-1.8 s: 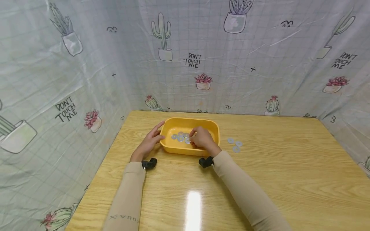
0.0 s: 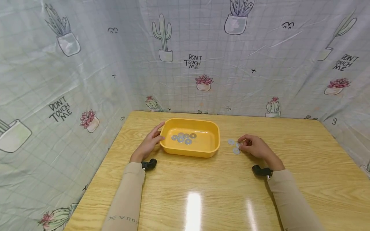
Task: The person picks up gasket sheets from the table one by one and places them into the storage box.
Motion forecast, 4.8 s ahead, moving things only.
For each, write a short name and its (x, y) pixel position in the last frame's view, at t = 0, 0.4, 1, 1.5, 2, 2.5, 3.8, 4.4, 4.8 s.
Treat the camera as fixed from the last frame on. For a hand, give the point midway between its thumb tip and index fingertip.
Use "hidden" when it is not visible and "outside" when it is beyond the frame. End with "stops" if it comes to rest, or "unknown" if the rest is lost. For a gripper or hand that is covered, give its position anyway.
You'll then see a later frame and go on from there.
silver metal washer: (238, 145) (238, 145) (238, 145) (239, 146) (240, 145) (241, 144) (235, 134) (231, 130) (227, 132)
right hand: (238, 145) (238, 145) (238, 146) (239, 146) (238, 145) (239, 145) (236, 133) (232, 130) (228, 131)

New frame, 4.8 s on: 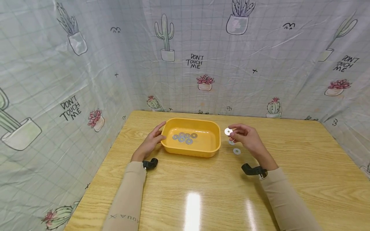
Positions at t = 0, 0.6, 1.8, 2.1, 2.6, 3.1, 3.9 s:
silver metal washer: (228, 132) (217, 135) (199, 130) (197, 130) (195, 136) (196, 141) (196, 141)
right hand: (229, 131) (217, 135) (198, 130) (196, 129) (195, 134) (196, 139) (214, 119)

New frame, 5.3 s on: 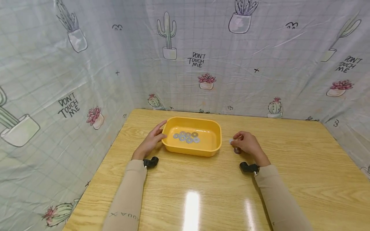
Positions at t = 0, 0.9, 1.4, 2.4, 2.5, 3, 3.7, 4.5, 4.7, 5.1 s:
silver metal washer: (232, 141) (232, 141) (232, 141) (231, 141) (231, 141) (231, 140) (230, 140) (234, 138) (234, 136) (234, 132)
right hand: (232, 141) (232, 143) (231, 142) (231, 144) (231, 143) (230, 142) (230, 142) (230, 139) (231, 137) (232, 132)

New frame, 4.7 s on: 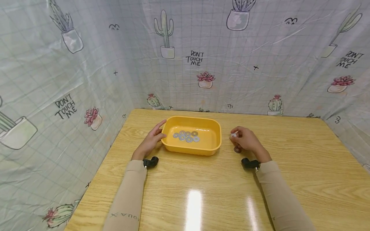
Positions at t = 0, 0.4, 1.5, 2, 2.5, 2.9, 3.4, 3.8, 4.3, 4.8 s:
silver metal washer: (234, 135) (233, 131) (224, 124) (218, 125) (213, 127) (208, 124) (202, 125) (200, 127) (202, 131) (202, 136)
right hand: (231, 136) (231, 131) (224, 123) (218, 124) (213, 126) (207, 123) (201, 124) (200, 126) (201, 129) (202, 133)

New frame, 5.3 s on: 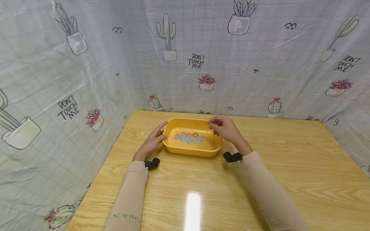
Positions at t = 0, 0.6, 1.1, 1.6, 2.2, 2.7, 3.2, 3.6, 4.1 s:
right hand: (208, 125) (238, 141) (237, 150) (235, 152) (236, 152) (235, 151) stops

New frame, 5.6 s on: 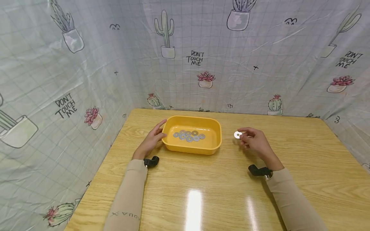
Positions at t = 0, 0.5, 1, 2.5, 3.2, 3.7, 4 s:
silver metal washer: (238, 135) (236, 133) (228, 131) (192, 130) (182, 139) (182, 142) (182, 143)
right hand: (239, 133) (237, 131) (229, 130) (192, 129) (182, 138) (183, 139) (184, 132)

